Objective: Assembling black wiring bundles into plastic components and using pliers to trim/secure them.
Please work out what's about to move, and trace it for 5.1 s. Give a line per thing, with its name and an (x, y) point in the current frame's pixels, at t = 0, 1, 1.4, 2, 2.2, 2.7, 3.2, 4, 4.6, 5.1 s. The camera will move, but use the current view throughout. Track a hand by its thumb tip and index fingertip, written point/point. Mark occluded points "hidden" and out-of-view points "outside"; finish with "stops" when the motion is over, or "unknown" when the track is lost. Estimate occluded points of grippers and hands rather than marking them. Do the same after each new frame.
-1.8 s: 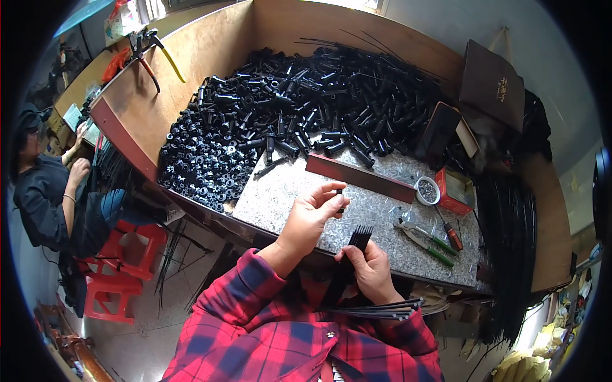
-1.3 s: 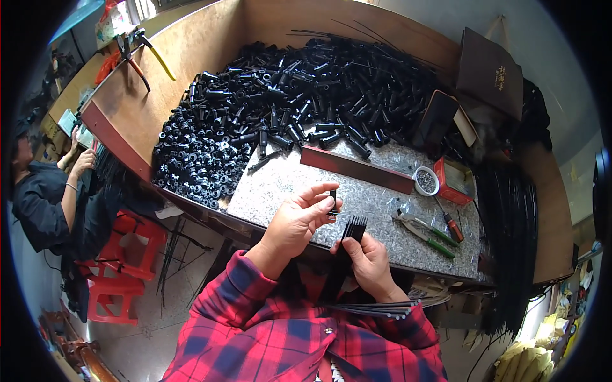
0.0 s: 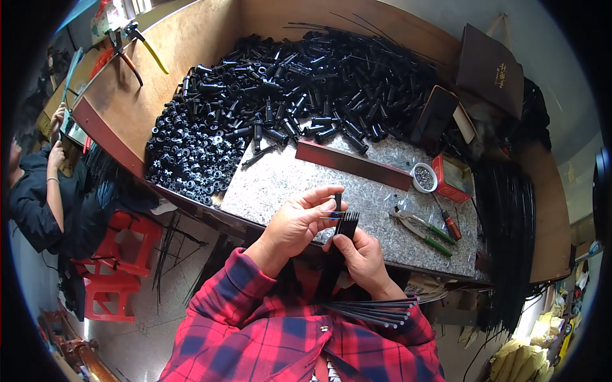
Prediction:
small black notched plastic hub: (338, 203) (336, 208) (335, 213) (328, 215) (329, 214) (329, 214) (325, 214) (328, 213) (337, 208) (333, 207)
left hand: (330, 204)/(339, 189) (332, 226)/(339, 209) (330, 229)/(339, 215) (323, 230)/(331, 219) (322, 227)/(335, 219) (318, 222)/(338, 219) (314, 223)/(336, 220) (316, 221)/(337, 217) (321, 214)/(347, 211) (323, 213)/(348, 209)
right hand: (337, 236)/(330, 238) (334, 242)/(330, 242) (331, 246)/(332, 243) (327, 248)/(326, 245) (328, 249)/(325, 247) (328, 246)/(324, 248) (330, 246)/(322, 249) (329, 241)/(328, 244) (375, 140)/(381, 138) (359, 147)/(357, 126)

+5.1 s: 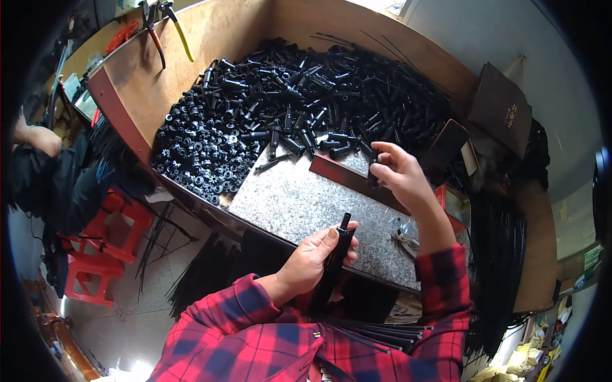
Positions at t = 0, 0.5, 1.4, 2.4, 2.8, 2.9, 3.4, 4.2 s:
black plastic runner tube: (374, 169) (360, 207) (355, 211) (351, 216) (347, 215) (345, 214) (340, 217) (329, 220)
left hand: (335, 229)/(357, 227) (340, 232)/(361, 232) (341, 233)/(360, 247) (336, 233)/(357, 237) (335, 234)/(357, 238) (332, 233)/(354, 236) (328, 238)/(347, 230) (327, 241)/(346, 228)
right hand: (375, 169)/(376, 148) (356, 205)/(367, 185) (347, 212)/(364, 190) (346, 249)/(341, 227) (343, 249)/(344, 229) (340, 246)/(347, 226) (337, 254)/(333, 264) (337, 254)/(324, 257)

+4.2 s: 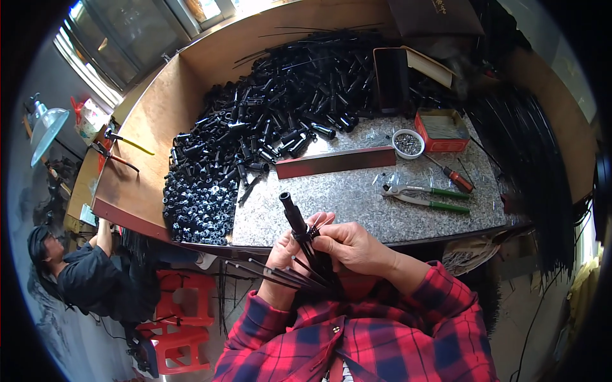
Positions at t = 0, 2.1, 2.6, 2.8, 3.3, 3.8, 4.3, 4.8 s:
bundle of thin black rods: (319, 265) (253, 258) (255, 262) (234, 249) (228, 248) (226, 253) (226, 257) (224, 262)
black plastic runner tube: (294, 216) (229, 229) (230, 228) (222, 233) (215, 239) (213, 244) (212, 249) (205, 253)
left hand: (297, 234)/(318, 214) (241, 246)/(240, 232) (239, 246)/(238, 226) (254, 241)/(227, 226) (241, 243)/(227, 234) (244, 244)/(230, 241) (242, 248)/(231, 246) (241, 253)/(231, 252)
right hand: (315, 241)/(309, 248) (257, 249)/(271, 253) (254, 246)/(271, 251) (245, 242)/(256, 242) (251, 252)/(258, 252) (248, 254)/(259, 255) (250, 259)/(257, 256) (247, 265)/(248, 272)

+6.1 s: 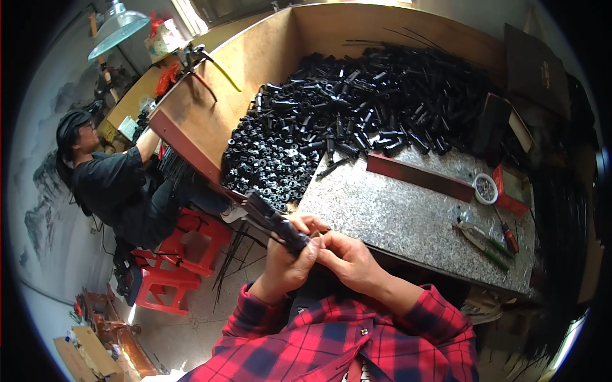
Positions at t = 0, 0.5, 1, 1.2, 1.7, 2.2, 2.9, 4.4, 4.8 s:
bundle of thin black rods: (290, 239) (315, 230) (343, 226) (344, 227) (350, 236) (320, 246) (328, 251) (333, 254) (335, 245)
black plastic runner tube: (270, 215) (317, 215) (351, 217) (350, 218) (352, 228) (320, 240) (331, 248) (338, 251) (340, 243)
green-handled pliers: (482, 244) (477, 245) (480, 243) (481, 241) (484, 236) (408, 236) (387, 293) (390, 291) (398, 283)
left hand: (320, 241)/(307, 231) (340, 229)/(337, 235) (368, 235)/(357, 230) (364, 236)/(362, 231) (381, 262)/(359, 242) (346, 282)/(343, 222) (352, 286)/(358, 254) (364, 296)/(362, 258) (357, 290)/(366, 240)
right hand: (317, 253)/(314, 248) (478, 235)/(482, 221) (485, 251)/(491, 246) (487, 254)/(493, 247) (478, 259)/(485, 255) (425, 235)/(438, 226) (393, 329)/(393, 308) (405, 323)/(406, 314) (403, 307)/(399, 275)

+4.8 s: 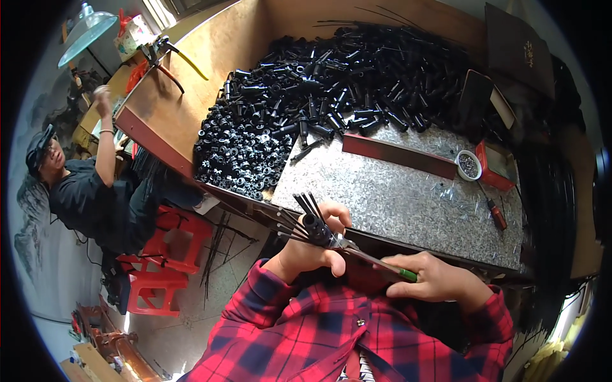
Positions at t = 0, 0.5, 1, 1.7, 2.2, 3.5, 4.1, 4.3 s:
bundle of thin black rods: (312, 230) (316, 231) (305, 231) (308, 231) (304, 232) (296, 220) (304, 222) (305, 222)
black plastic runner tube: (317, 227) (321, 229) (311, 228) (313, 228) (308, 230) (299, 219) (309, 220) (310, 220)
green-handled pliers: (382, 265) (385, 252) (377, 256) (377, 255) (378, 255) (407, 227) (394, 222) (391, 222)
left hand: (340, 276)/(344, 222) (348, 272)/(344, 217) (338, 268)/(335, 217) (343, 269)/(337, 217) (338, 275)/(336, 222) (305, 251)/(325, 226) (336, 261)/(327, 229) (345, 254)/(325, 225)
right hand: (390, 289)/(383, 256) (399, 273)/(401, 247) (388, 280)/(389, 262) (389, 278)/(389, 266) (397, 273)/(402, 238) (422, 254)/(443, 239) (422, 218)/(439, 209) (420, 218)/(438, 213)

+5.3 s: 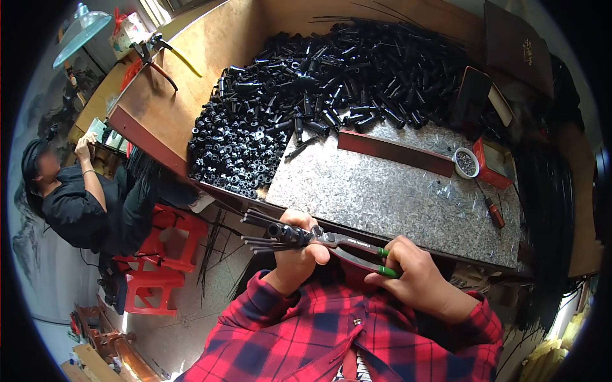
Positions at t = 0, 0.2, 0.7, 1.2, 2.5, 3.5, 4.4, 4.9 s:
bundle of thin black rods: (283, 239) (281, 247) (305, 259) (306, 233) (329, 226) (333, 229) (309, 220) (309, 232)
black plastic runner tube: (286, 234) (286, 245) (313, 258) (313, 231) (336, 226) (340, 226) (312, 217) (313, 231)
green-handled pliers: (357, 252) (360, 265) (375, 286) (377, 257) (386, 261) (391, 260) (435, 190) (451, 152)
left hand: (324, 258)/(303, 227) (316, 277)/(304, 235) (331, 299)/(343, 249) (339, 274)/(343, 230) (358, 267)/(361, 234) (357, 271)/(356, 235) (351, 247)/(335, 212) (346, 264)/(334, 217)
right hand: (371, 282)/(398, 267) (376, 297)/(400, 278) (400, 311)/(398, 307) (403, 279)/(407, 258) (416, 285)/(415, 276) (407, 279)/(396, 258) (447, 200)/(451, 196) (468, 164)/(472, 162)

